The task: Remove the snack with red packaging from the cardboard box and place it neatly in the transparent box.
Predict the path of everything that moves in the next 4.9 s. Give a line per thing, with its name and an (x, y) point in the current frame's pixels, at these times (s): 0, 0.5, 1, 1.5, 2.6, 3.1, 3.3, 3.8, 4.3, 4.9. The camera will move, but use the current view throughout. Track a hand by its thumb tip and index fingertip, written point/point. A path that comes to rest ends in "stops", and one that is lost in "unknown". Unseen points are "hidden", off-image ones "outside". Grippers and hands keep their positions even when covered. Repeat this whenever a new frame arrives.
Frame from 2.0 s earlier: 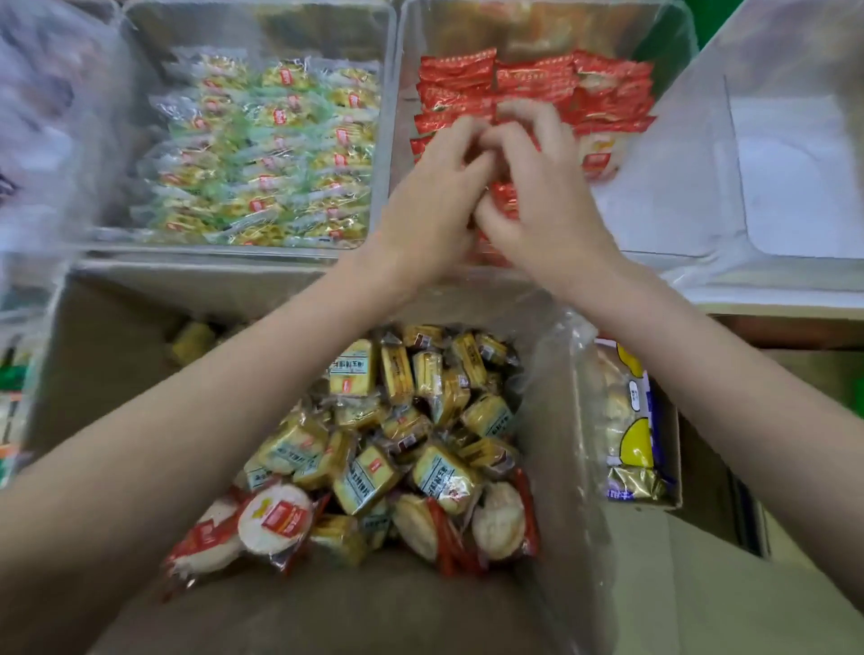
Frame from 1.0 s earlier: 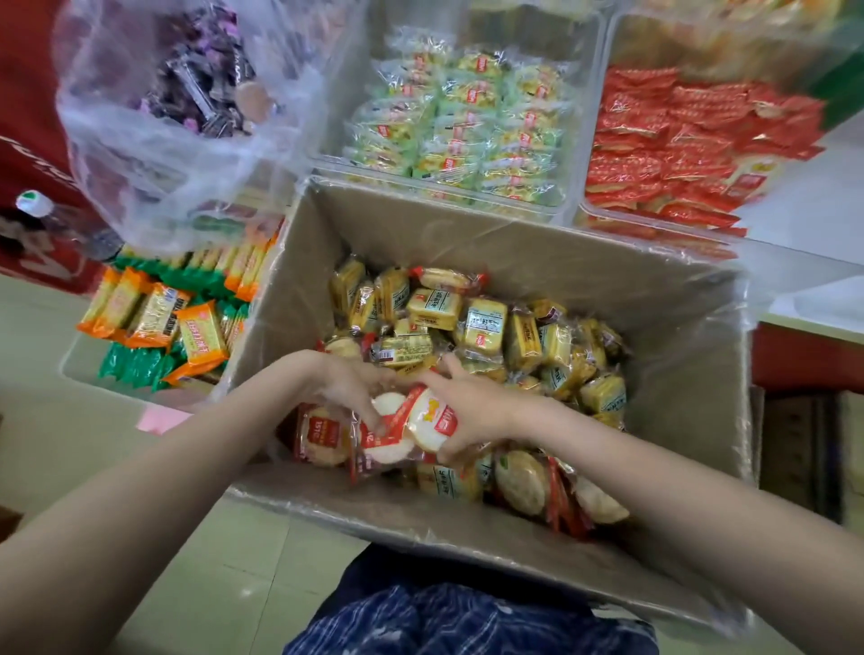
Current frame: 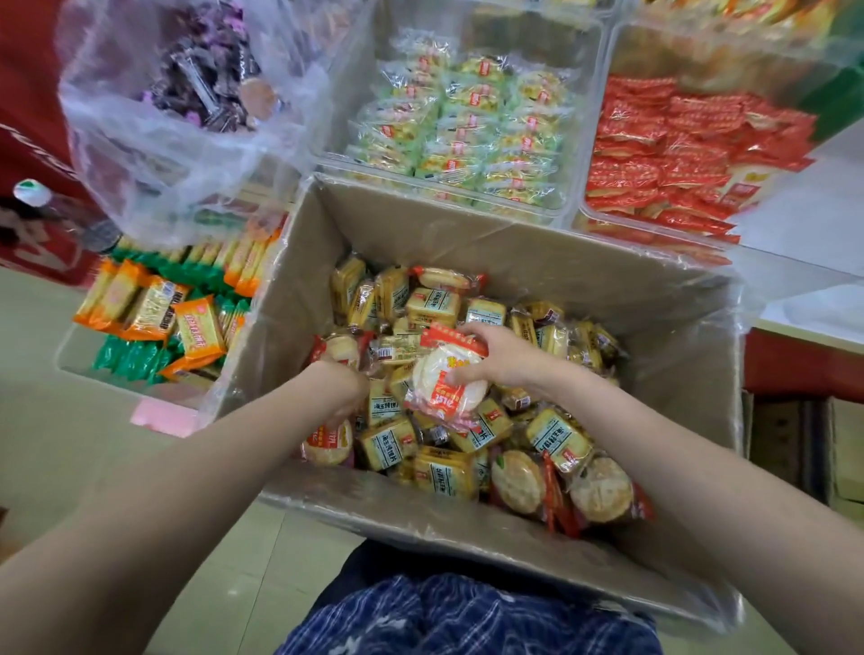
bunch of red rice cracker packets: (447, 378) (441, 397) (481, 334) (443, 349) (739, 219) (752, 208) (762, 200) stops
bunch of red rice cracker packets: (327, 440) (325, 429) (333, 423) (333, 423) (333, 423) (333, 423) (333, 423) (333, 423) (352, 410) (458, 316)
left hand: (338, 427)/(346, 398) (353, 423)/(351, 385) (357, 347)/(366, 328) (393, 324)/(399, 323) (723, 218)/(699, 222) (696, 194)/(713, 207) (542, 268)/(555, 280) (346, 352)/(362, 331) (344, 334)/(363, 348) (393, 305)/(428, 305)
right hand: (442, 378)/(449, 330) (440, 403)/(439, 364) (477, 324)/(486, 322) (464, 347)/(455, 328) (750, 232)/(749, 178) (762, 177)/(803, 113) (611, 231)/(614, 204) (417, 391)/(366, 374) (383, 405)/(360, 388) (502, 321)/(483, 302)

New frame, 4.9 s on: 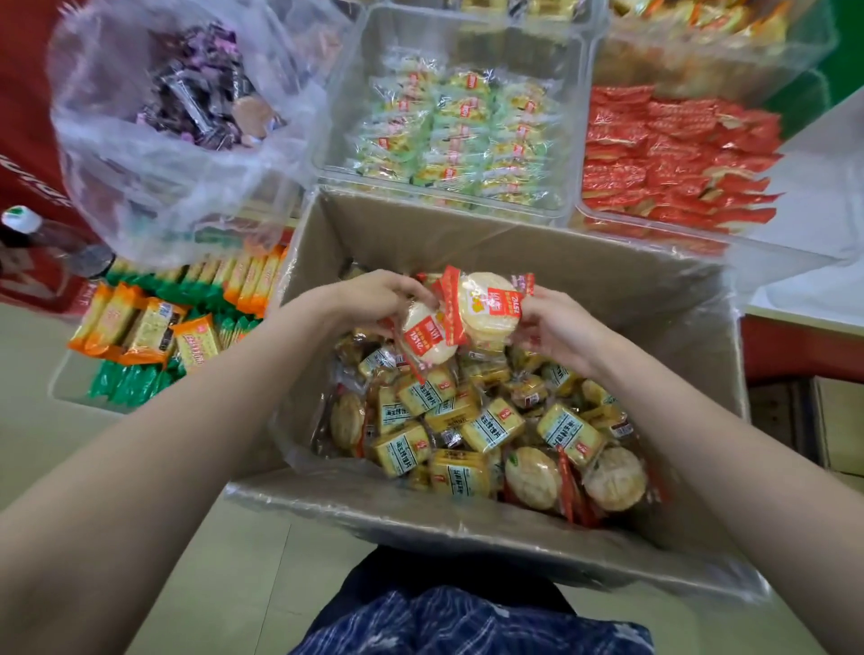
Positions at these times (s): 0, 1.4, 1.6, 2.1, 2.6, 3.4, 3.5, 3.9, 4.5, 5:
bunch of red rice cracker packets: (466, 319) (504, 337) (504, 347) (524, 315) (598, 286) (788, 218) (793, 214) (810, 201) (844, 142) outside
left hand: (403, 311)/(438, 309) (369, 402)/(399, 386) (356, 429)/(355, 426) (458, 281)/(476, 288) (521, 234)/(543, 236) (736, 214)/(716, 176) (746, 193)/(730, 179) (756, 212)/(743, 179) (787, 140)/(764, 130) (837, 203)/(807, 150)
right hand: (511, 320)/(490, 303) (497, 351)/(518, 302) (495, 358)/(516, 310) (542, 327)/(541, 284) (621, 286)/(610, 264) (846, 212)/(815, 179) (842, 206)/(820, 175) (844, 193)/outside (856, 125)/(836, 118) (841, 194)/(858, 99)

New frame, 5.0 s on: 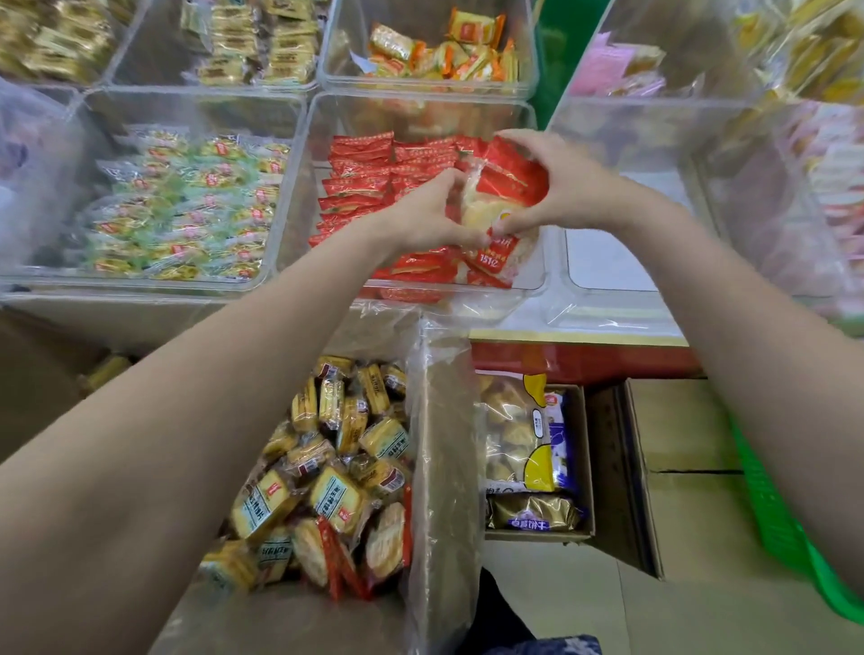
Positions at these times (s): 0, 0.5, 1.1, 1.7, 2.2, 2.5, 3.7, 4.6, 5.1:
bunch of red rice cracker packets: (497, 203) (475, 238) (487, 238) stops
small bunch of red rice cracker packets: (387, 542) (387, 542) (387, 542) (365, 526) (344, 437) (320, 412) (464, 188) (476, 262) (478, 267)
red packet of round rice crackers: (315, 551) (315, 551) (315, 551) (271, 530) (260, 460) (267, 462) (254, 453) stops
left hand: (491, 241)/(474, 190) (409, 261)/(408, 271) (293, 513)/(341, 509) (252, 485)/(269, 492) (251, 416)/(243, 389) (251, 455)/(231, 437) (417, 183)/(446, 167) (452, 245)/(455, 238) (415, 266)/(419, 263)
right hand: (489, 233)/(495, 140) (471, 255)/(466, 229) (339, 485)/(339, 494) (334, 503)/(326, 496) (321, 450)/(339, 394) (311, 417)/(305, 370) (450, 204)/(462, 185) (482, 264)/(463, 257) (478, 281)/(476, 255)

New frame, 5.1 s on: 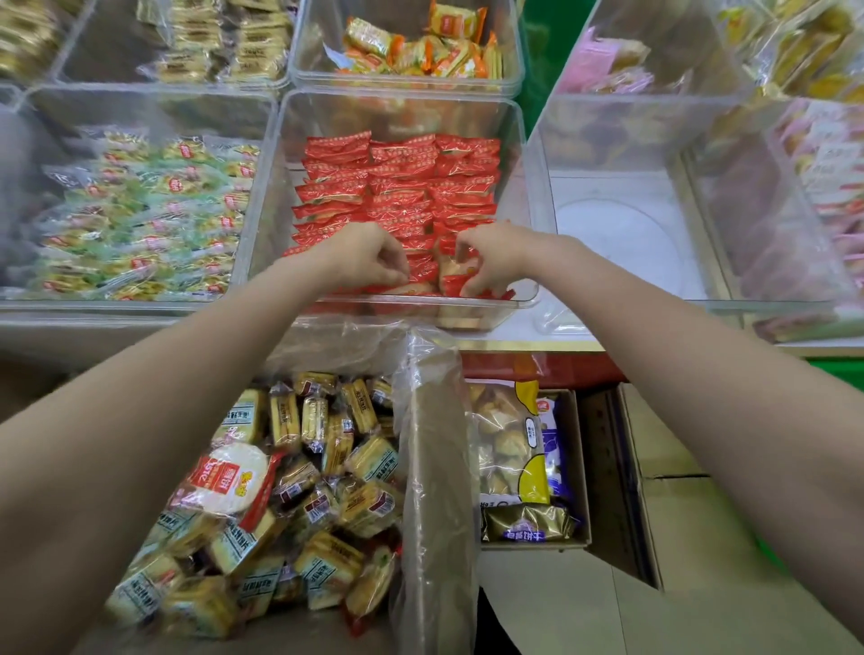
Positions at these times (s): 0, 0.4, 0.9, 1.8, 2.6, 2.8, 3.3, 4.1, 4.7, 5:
red packet of round rice crackers: (227, 481) (227, 481) (213, 513) (444, 256) (389, 276) (387, 277) (382, 280) hidden hidden hidden
red packet of round rice crackers: (163, 386) (163, 386) (163, 386) (163, 386) (163, 386) (163, 386) (163, 386) (104, 393) (215, 255) (360, 212)
left hand: (399, 277)/(403, 274) (276, 343)/(281, 345) (194, 480)/(206, 468) (382, 281)/(387, 281) (362, 256)/(364, 256) (310, 277)/(312, 284) (178, 423)/(193, 397) (74, 375)/(97, 403) (198, 248)/(199, 264) (274, 217)/(280, 218)
right hand: (467, 291)/(463, 263) (294, 385)/(285, 385) (222, 495)/(235, 449) (465, 243)/(453, 221) (400, 282)/(387, 294) (387, 284)/(386, 282) (281, 416)/(268, 410) (113, 381)/(103, 396) (184, 306)/(203, 254) (342, 205)/(362, 149)

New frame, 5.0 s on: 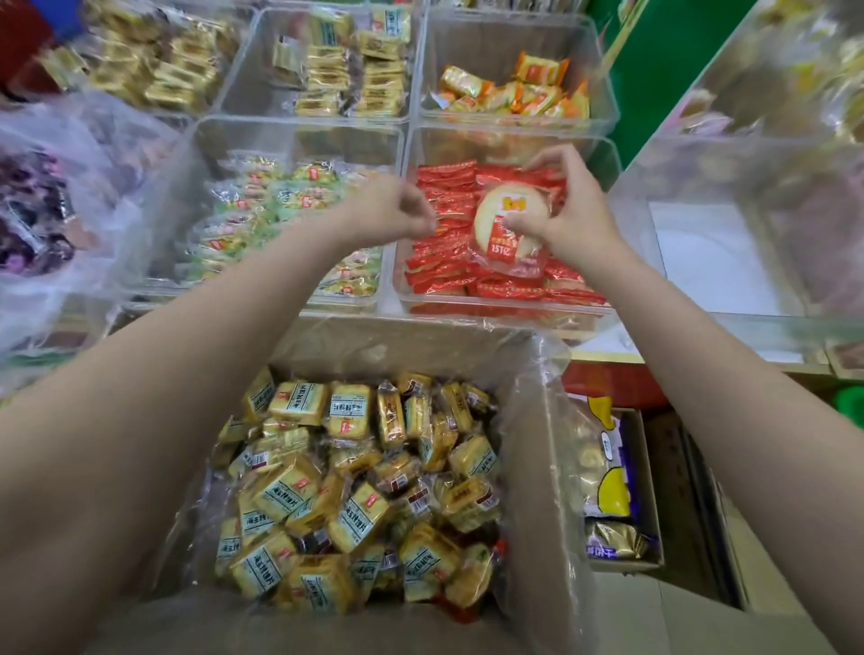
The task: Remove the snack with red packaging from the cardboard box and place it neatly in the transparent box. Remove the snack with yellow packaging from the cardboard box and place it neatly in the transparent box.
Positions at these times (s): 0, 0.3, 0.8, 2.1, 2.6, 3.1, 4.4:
red packet of round rice crackers: (510, 226) (507, 239) (474, 257) (437, 280) stops
stack of yellow cracker packets: (348, 409) (348, 409) (348, 409) (348, 409) (351, 424) (338, 421) (372, 427)
left hand: (436, 226)/(437, 229) (435, 286)/(443, 288) (429, 269)/(422, 253) (337, 347)/(338, 338) (292, 400)/(298, 363) (302, 430)/(312, 407) (283, 434)/(299, 418)
right hand: (501, 219)/(524, 173) (518, 230)/(550, 217) (492, 256)/(514, 235) (352, 362)/(342, 365) (370, 414)/(327, 399) (360, 438)/(334, 411) (370, 424)/(361, 387)

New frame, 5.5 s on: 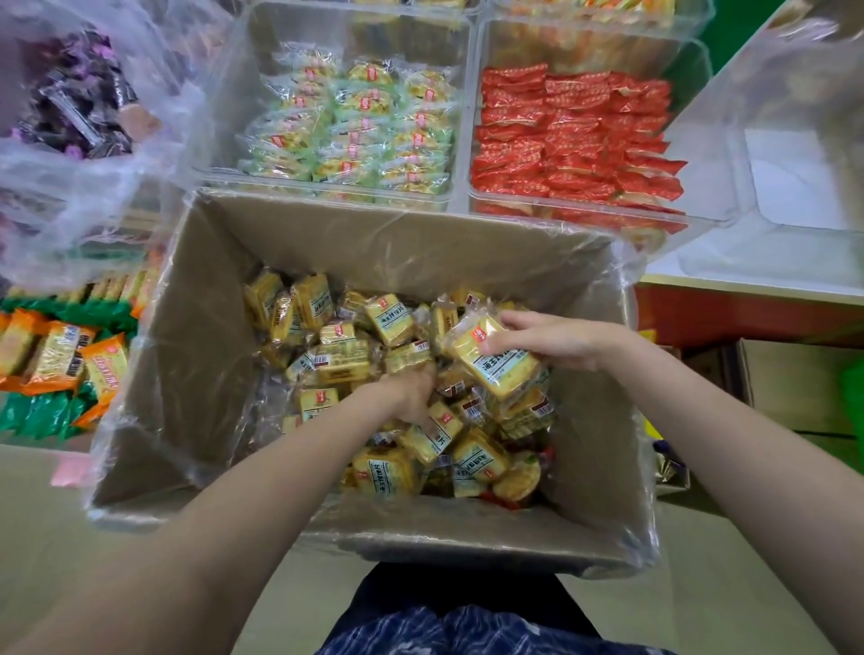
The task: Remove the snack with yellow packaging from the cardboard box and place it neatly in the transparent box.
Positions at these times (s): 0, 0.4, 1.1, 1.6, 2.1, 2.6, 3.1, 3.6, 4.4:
stack of yellow cracker packets: (491, 354) (493, 281) outside (749, 161) (716, 157) (767, 146) (808, 136) hidden hidden
yellow cracker packet: (390, 319) (390, 319) (390, 319) (390, 319) (390, 319) (390, 319) (390, 319) (381, 310) (428, 318)
yellow cracker packet: hidden hidden hidden hidden hidden hidden hidden (343, 351) (365, 398)
left hand: (438, 435)/(435, 366) (423, 297)/(427, 296) (788, 101)/(776, 114) (737, 136)/(733, 100) (744, 138)/(743, 97) (768, 119)/(760, 86) (396, 301)/(394, 275) (344, 346)/(319, 340) (357, 411)/(359, 380)
right hand: (473, 349)/(472, 335) (540, 257)/(475, 262) outside (732, 198)/(736, 118) (697, 195)/(698, 115) (752, 161)/(760, 100) (494, 292)/(476, 290) (370, 324)/(397, 294) (416, 325)/(421, 323)

